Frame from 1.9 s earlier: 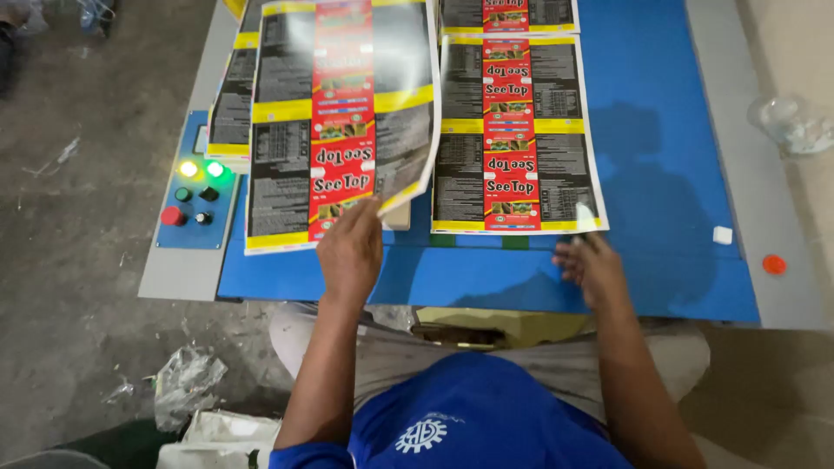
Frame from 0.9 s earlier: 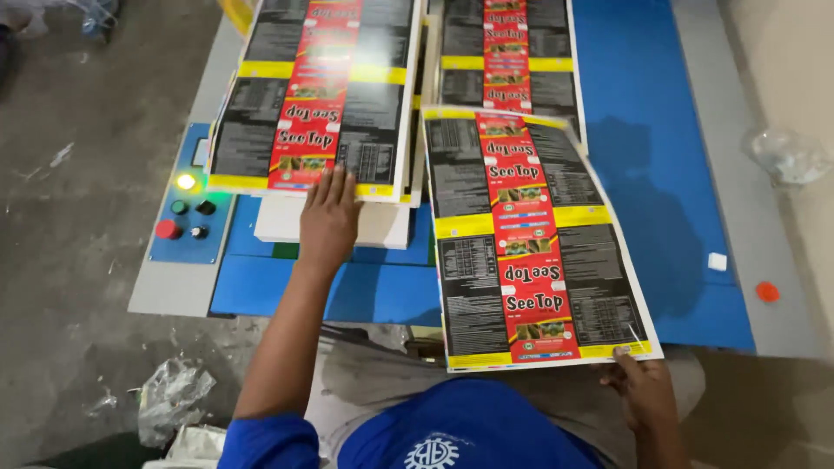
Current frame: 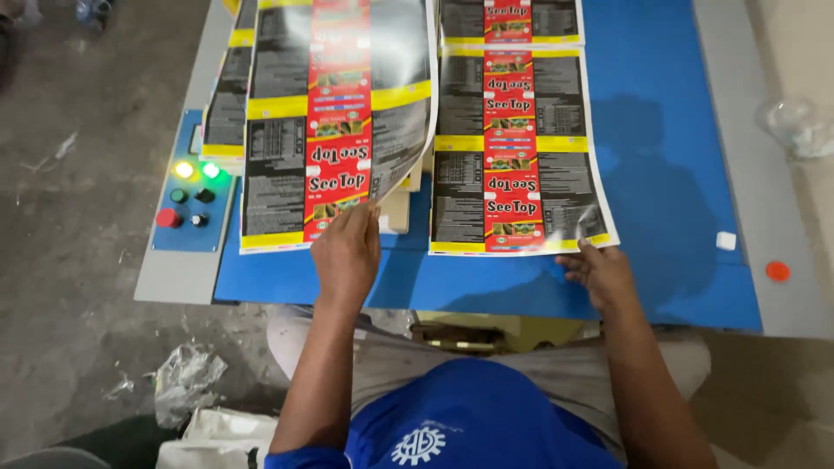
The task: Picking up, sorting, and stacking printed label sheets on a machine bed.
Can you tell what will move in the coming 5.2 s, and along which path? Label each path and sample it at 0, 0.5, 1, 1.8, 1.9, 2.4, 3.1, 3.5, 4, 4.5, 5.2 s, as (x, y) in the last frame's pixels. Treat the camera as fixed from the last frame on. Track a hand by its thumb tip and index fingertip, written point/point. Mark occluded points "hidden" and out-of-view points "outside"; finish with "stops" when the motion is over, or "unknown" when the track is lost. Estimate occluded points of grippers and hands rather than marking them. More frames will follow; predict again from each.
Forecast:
printed SeeTop label sheet: (511, 143) (518, 60) (518, 60) (518, 60) (518, 60) hidden hidden hidden hidden hidden hidden
printed SeeTop label sheet: (340, 103) (401, 156) (524, 191) (524, 193) (523, 176) (529, 80) (529, 80) (529, 80) hidden hidden hidden
printed SeeTop label sheet: hidden (294, 40) (294, 40) (362, 111) (361, 124) (393, 157) (527, 198) (537, 217) (528, 171) (560, 132) (560, 132)
printed SeeTop label sheet: hidden hidden hidden hidden hidden (272, 87) (272, 87) (344, 92) (366, 129) (424, 174) (531, 218)
left hand: (373, 212)/(371, 206) (495, 298)/(492, 274) (368, 181)/(339, 140) (387, 215)/(386, 209) (385, 221)/(384, 215) (464, 277)/(467, 262) (378, 184)/(356, 149) (363, 197)/(365, 184) (403, 226)/(402, 213) (495, 293)/(503, 266) (372, 198)/(361, 171)
right hand: (582, 242)/(576, 238) (507, 277)/(498, 270) (613, 322)/(606, 322) (584, 307)/(581, 304) (582, 278)/(580, 271) (533, 289)/(526, 270) (614, 326)/(608, 320) (610, 343)/(602, 338) (586, 259)/(579, 259) (521, 291)/(512, 274) (620, 343)/(619, 334)

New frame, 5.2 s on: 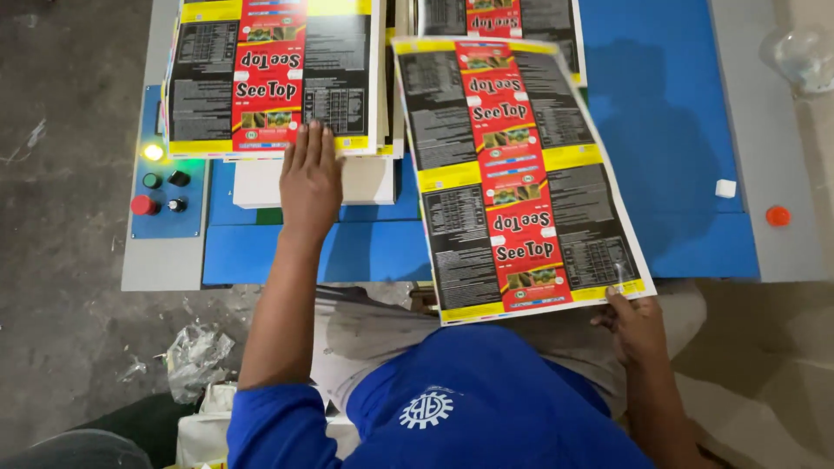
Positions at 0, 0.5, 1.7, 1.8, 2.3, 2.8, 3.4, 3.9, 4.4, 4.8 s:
printed SeeTop label sheet: (509, 167) (507, 167) (506, 22) (506, 22) (506, 22) hidden hidden hidden hidden hidden
printed SeeTop label sheet: (272, 26) (308, 58) (430, 138) (458, 141) (517, 173) (494, 121) (508, 36) (508, 36) (508, 36) hidden
printed SeeTop label sheet: hidden hidden (249, 24) (249, 24) (277, 28) (294, 50) (368, 102) (483, 133) (517, 177) (498, 130)
printed SeeTop label sheet: hidden hidden hidden hidden hidden hidden (216, 49) (216, 49) (280, 30) (294, 51)
left hand: (341, 159)/(325, 130) (367, 179)/(364, 175) (384, 169)/(376, 158) (337, 144)/(334, 130) (317, 151)/(314, 143) (356, 173)/(353, 165) (462, 245)/(470, 222) (336, 134)/(323, 110) (316, 149)/(317, 140) (351, 174)/(350, 169)
right hand: (610, 291)/(609, 283) (589, 288)/(585, 281) (564, 251)/(557, 249) (582, 261)/(576, 258) (613, 299)/(607, 292) (584, 225)/(580, 220) (507, 254)/(499, 229) (585, 257)/(589, 244) (601, 297)/(603, 286) (575, 237)/(579, 233)

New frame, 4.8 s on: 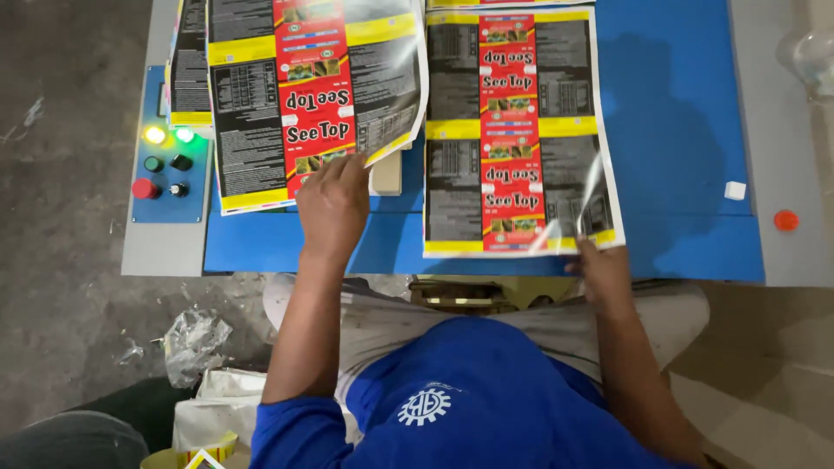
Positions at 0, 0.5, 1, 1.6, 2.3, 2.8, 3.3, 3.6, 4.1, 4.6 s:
printed SeeTop label sheet: (509, 128) (510, 66) (510, 66) (510, 66) hidden hidden hidden hidden hidden hidden
printed SeeTop label sheet: (311, 42) (339, 75) (466, 111) (525, 170) (504, 93) (521, 21) (521, 21) (521, 21) hidden hidden
printed SeeTop label sheet: hidden (203, 39) (203, 39) (298, 22) (317, 55) (407, 105) (511, 149) (517, 165) (489, 173) (542, 135)
printed SeeTop label sheet: hidden hidden hidden hidden hidden (258, 20) (258, 20) (272, 3) (308, 37) (450, 74)
left hand: (361, 167)/(360, 162) (411, 213)/(421, 186) (410, 176)/(407, 144) (331, 149)/(329, 130) (368, 181)/(368, 157) (483, 252)/(491, 216) (368, 143)/(327, 93) (321, 127)/(320, 116) (359, 212)/(356, 210) (473, 282)/(472, 264)
right hand: (580, 237)/(584, 233) (551, 239)/(547, 220) (574, 243)/(574, 237) (607, 299)/(606, 290) (580, 202)/(577, 198) (520, 229)/(518, 213) (604, 276)/(604, 267) (607, 286)/(603, 283) (570, 272)/(570, 274) (552, 315)/(545, 296)

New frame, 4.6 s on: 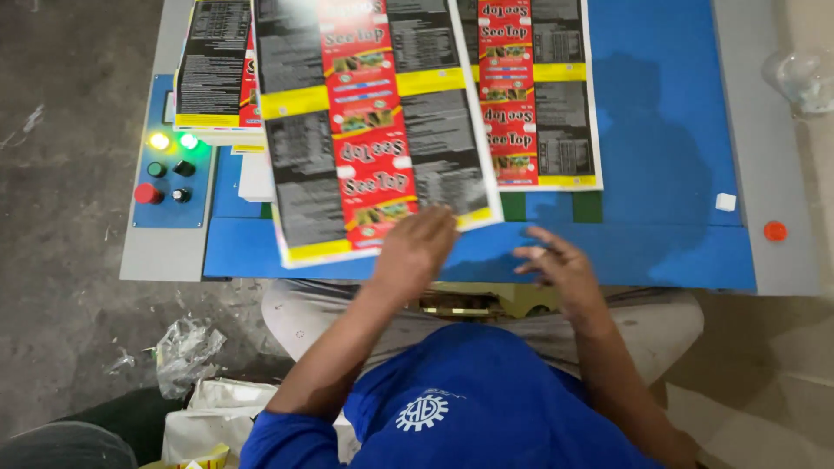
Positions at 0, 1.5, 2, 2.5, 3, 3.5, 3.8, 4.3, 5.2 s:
printed SeeTop label sheet: (364, 91) (499, 44) outside outside outside hidden hidden hidden hidden
printed SeeTop label sheet: (222, 46) (230, 1) (391, 58) (551, 94) (513, 120) (473, 83) (465, 35) (410, 1) (410, 1)
printed SeeTop label sheet: hidden hidden (262, 47) (262, 47) (216, 41) outside outside (369, 49) (502, 106)
left hand: (451, 235)/(449, 218) (356, 132)/(350, 131) (555, 170)/(556, 149) (429, 90)/(420, 61) (289, 94)/(276, 71) (331, 138)/(325, 133) (332, 147)/(324, 133) (471, 210)/(473, 188) (276, 97)/(273, 91)
right hand: (534, 250)/(529, 230) (608, 149)/(602, 142) (632, 150)/(621, 131) (670, 221)/(666, 214) (630, 230)/(629, 227) (593, 175)/(594, 178) (590, 144)/(594, 124) (518, 171)/(517, 156) (597, 228)/(595, 220)

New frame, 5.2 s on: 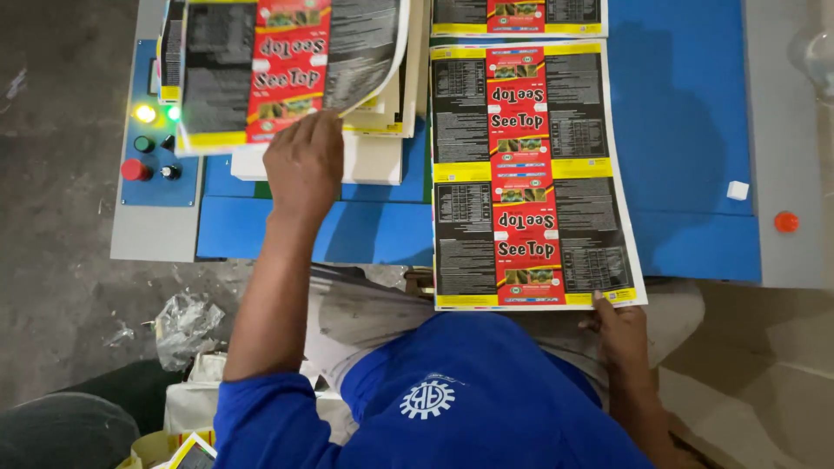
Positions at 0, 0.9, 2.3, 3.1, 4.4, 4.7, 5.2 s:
printed SeeTop label sheet: (521, 169) (527, 48) (527, 48) hidden hidden hidden hidden
printed SeeTop label sheet: (292, 20) (380, 66) (514, 132) (544, 26) hidden hidden hidden
printed SeeTop label sheet: hidden (219, 14) (312, 9) (406, 88) (516, 128) (516, 79) (566, 5)
printed SeeTop label sheet: hidden hidden hidden (233, 2) (312, 8) (314, 12) (410, 80)
left hand: (334, 126)/(334, 121) (470, 233)/(474, 214) (370, 137)/(365, 132) (495, 245)/(503, 222) (366, 144)/(365, 136) (368, 156)/(367, 138) (486, 241)/(496, 214)
right hand: (596, 294)/(595, 286) (533, 241)/(527, 217) (586, 259)/(581, 256) (518, 228)/(510, 217) (586, 251)/(582, 252) (590, 185)/(583, 182) (518, 225)/(507, 214)

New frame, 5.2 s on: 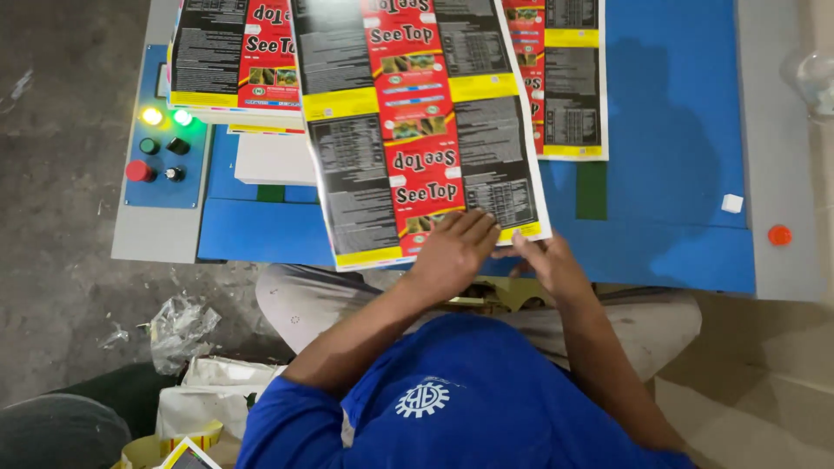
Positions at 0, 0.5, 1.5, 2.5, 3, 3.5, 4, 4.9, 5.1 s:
printed SeeTop label sheet: (413, 96) (507, 132) (512, 102) (543, 7) (543, 7) (543, 7) hidden hidden hidden
printed SeeTop label sheet: (253, 26) (253, 26) (314, 33) (482, 119) (532, 167) (513, 126) outside stops
printed SeeTop label sheet: hidden hidden hidden (277, 7) (285, 19) (306, 20) (316, 40) (516, 125) (528, 155)
printed SeeTop label sheet: hidden hidden hidden hidden hidden hidden (185, 29) (185, 29) (288, 6)
left hand: (485, 252)/(495, 226) (362, 113)/(334, 76) (363, 169)/(363, 156) (379, 133)/(371, 107) (342, 132)/(340, 114) (355, 163)/(353, 155) (380, 184)/(379, 171) (362, 129)/(332, 83) (343, 137)/(336, 114)
right hand: (516, 236)/(506, 226) (596, 268)/(590, 263) (587, 207)/(583, 204) (588, 248)/(584, 245) (610, 291)/(607, 284) (586, 237)/(582, 234) (581, 205)/(590, 189) (608, 266)/(604, 259) (616, 287)/(611, 280)

